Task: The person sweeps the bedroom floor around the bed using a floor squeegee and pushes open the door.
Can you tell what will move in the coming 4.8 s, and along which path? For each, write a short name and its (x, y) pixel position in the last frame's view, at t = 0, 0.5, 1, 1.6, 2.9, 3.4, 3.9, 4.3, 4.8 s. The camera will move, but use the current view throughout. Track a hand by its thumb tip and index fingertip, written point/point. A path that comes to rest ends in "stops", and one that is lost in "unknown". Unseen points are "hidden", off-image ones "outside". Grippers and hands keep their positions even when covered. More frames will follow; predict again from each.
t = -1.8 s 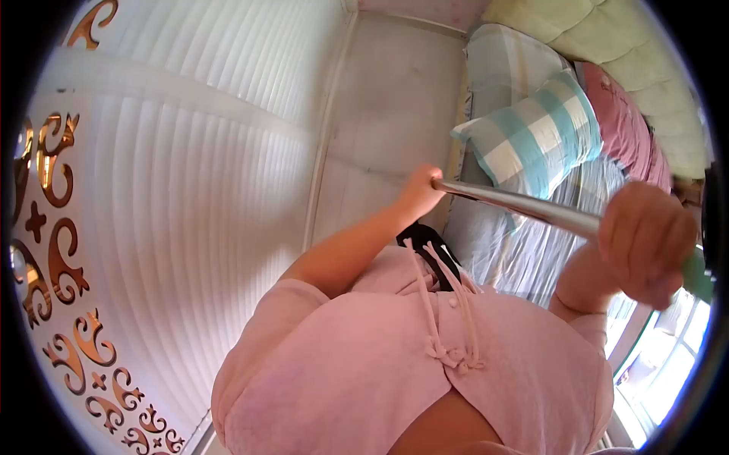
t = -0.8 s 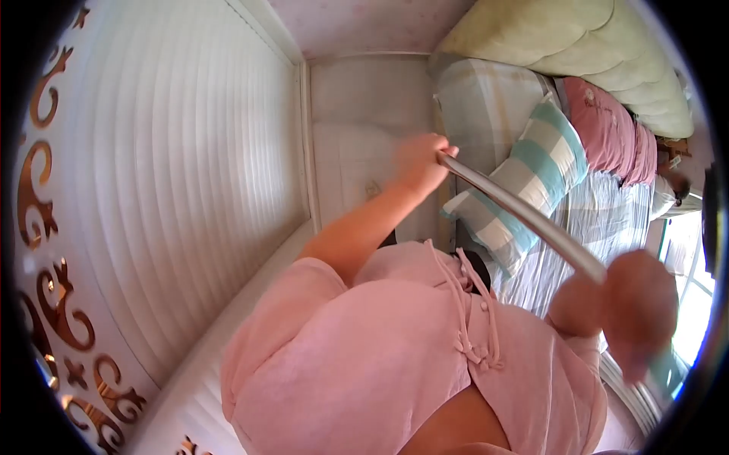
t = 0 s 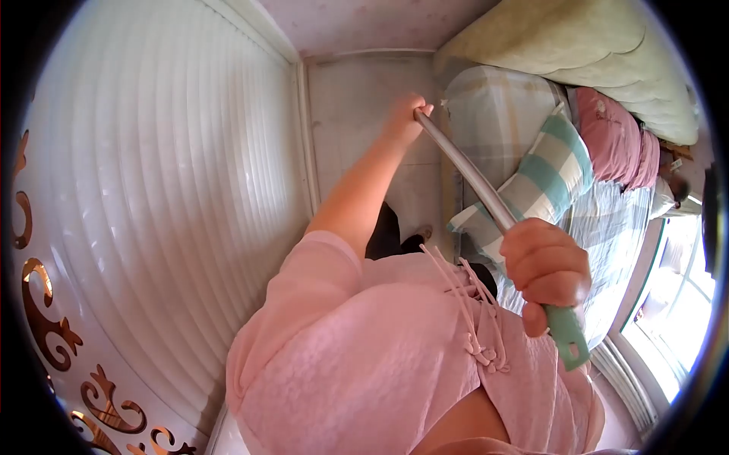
floor squeegee with metal pole and green grip: (453, 154) (449, 132) (484, 262) (487, 246) (512, 196) (486, 332) (466, 405) (446, 308) (437, 390)
left hand: (434, 109)/(422, 114) (429, 103)/(417, 109) (461, 200)/(447, 207) (452, 177)/(442, 186) (481, 157)/(471, 156) (469, 275)/(466, 274) (455, 371)/(455, 368) (430, 241)/(427, 244) (432, 339)/(425, 337)
right hand: (528, 323)/(541, 298) (574, 288)/(564, 264) (573, 408)/(576, 390) (549, 404)/(560, 385) (575, 335)/(574, 333) (506, 428)/(507, 427) outside (464, 385)/(462, 383) (454, 450)/(457, 447)

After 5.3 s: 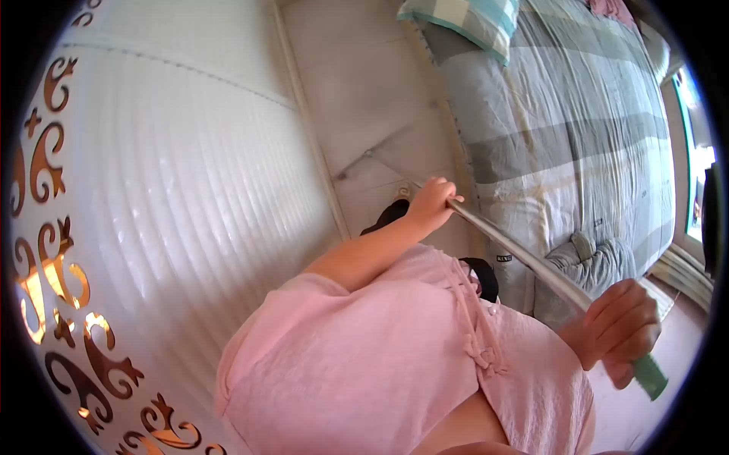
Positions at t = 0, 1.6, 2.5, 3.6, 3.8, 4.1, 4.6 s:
floor squeegee with metal pole and green grip: (484, 226) (465, 337) (447, 436) (421, 420) (422, 444) outside (411, 415)
left hand: (458, 194)/(446, 194) (455, 280)/(452, 277) (444, 409)/(444, 406) (426, 372)/(420, 372) (432, 405)/(426, 403) (431, 431)/(430, 429) (412, 372)/(411, 371)
right hand: (607, 368)/(611, 351) (471, 416)/(474, 417) outside outside outside outside outside

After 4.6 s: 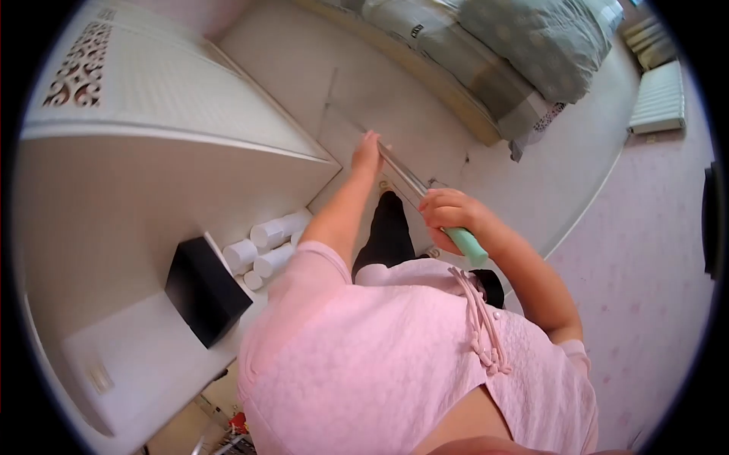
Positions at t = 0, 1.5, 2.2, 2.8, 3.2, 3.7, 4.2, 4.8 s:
floor squeegee with metal pole and green grip: (395, 164) outside outside outside outside outside outside outside
left hand: (384, 141)/(383, 142) outside outside outside outside outside outside unknown
right hand: (446, 236)/(448, 233) outside outside (180, 5)/(182, 6) outside (191, 3)/(192, 6) (221, 2)/(222, 2) outside

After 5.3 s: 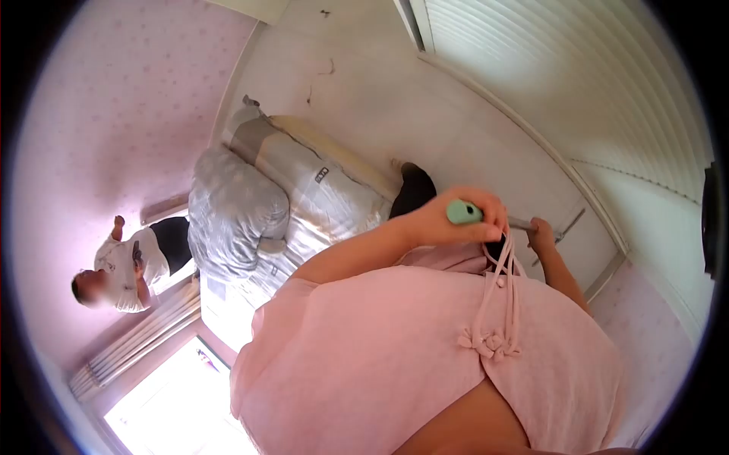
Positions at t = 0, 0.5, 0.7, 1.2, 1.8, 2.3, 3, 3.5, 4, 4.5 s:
floor squeegee with metal pole and green grip: (515, 223) (310, 104) (252, 104) (216, 99) (201, 80) (181, 42) (210, 28) (215, 10) outside outside
left hand: (495, 233)/(475, 229) (175, 93)/(177, 105) (126, 135)/(132, 141) (108, 169)/(113, 170) (90, 136)/(101, 141) (102, 62)/(111, 59) (269, 41)/(270, 48) (258, 21)/(258, 22) (266, 4)/(268, 7) outside
right hand: (525, 226)/(528, 228) (383, 124)/(384, 124) (327, 120)/(329, 122) (262, 94)/(273, 96) (247, 87)/(263, 84) (232, 52)/(239, 51) (130, 3)/(137, 5) outside unknown

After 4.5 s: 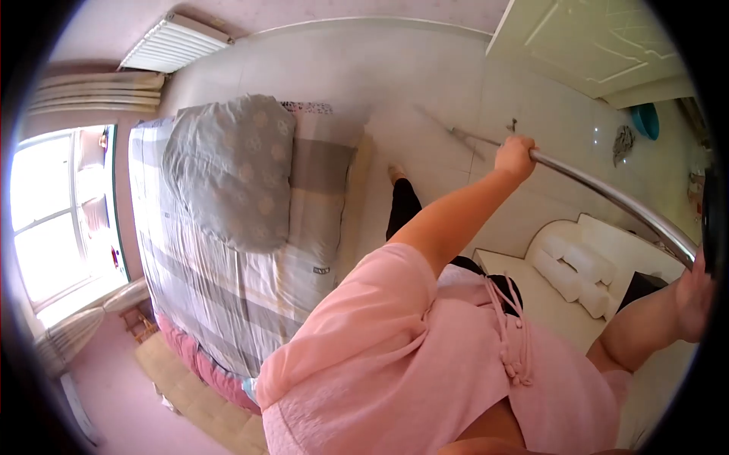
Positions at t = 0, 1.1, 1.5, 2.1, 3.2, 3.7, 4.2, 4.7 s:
floor squeegee with metal pole and green grip: (558, 166) (253, 12) (237, 24) (284, 3) (501, 78) outside outside outside
left hand: (533, 155)/(531, 154) outside/(182, 3) outside/(200, 13) outside (547, 7)/(457, 33) outside outside unknown

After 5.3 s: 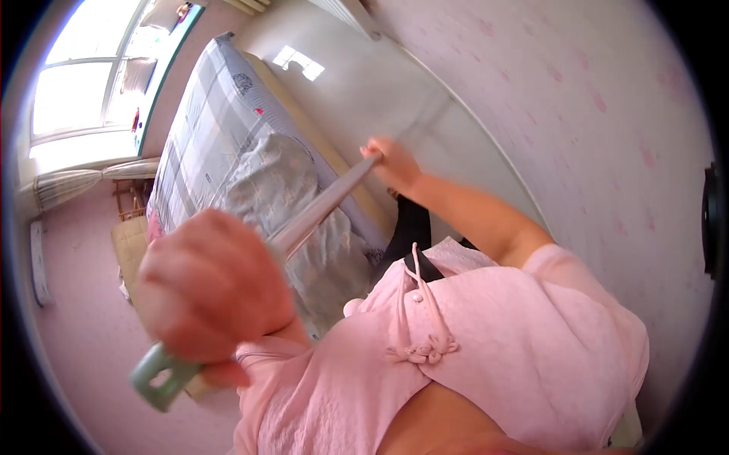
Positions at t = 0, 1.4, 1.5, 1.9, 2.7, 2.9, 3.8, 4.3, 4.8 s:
floor squeegee with metal pole and green grip: (347, 182) (189, 14) (188, 12) (178, 16) (157, 25) (155, 22) (133, 65) (122, 101) (117, 128)
left hand: (241, 389)/(217, 333) (146, 9)/(144, 16) (152, 2)/(150, 9) (142, 18)/(142, 22) (142, 8)/(139, 12) (137, 9)/(135, 13) (116, 55)/(115, 58) (103, 93)/(104, 95) (112, 130)/(112, 131)
right hand: (363, 155)/(376, 158) (218, 24)/(223, 24) (215, 22)/(219, 22) (207, 19)/(211, 17) (171, 39)/(174, 38) (171, 35)/(174, 33) (150, 74)/(152, 73) (139, 107)/(139, 107) (121, 127)/(120, 131)

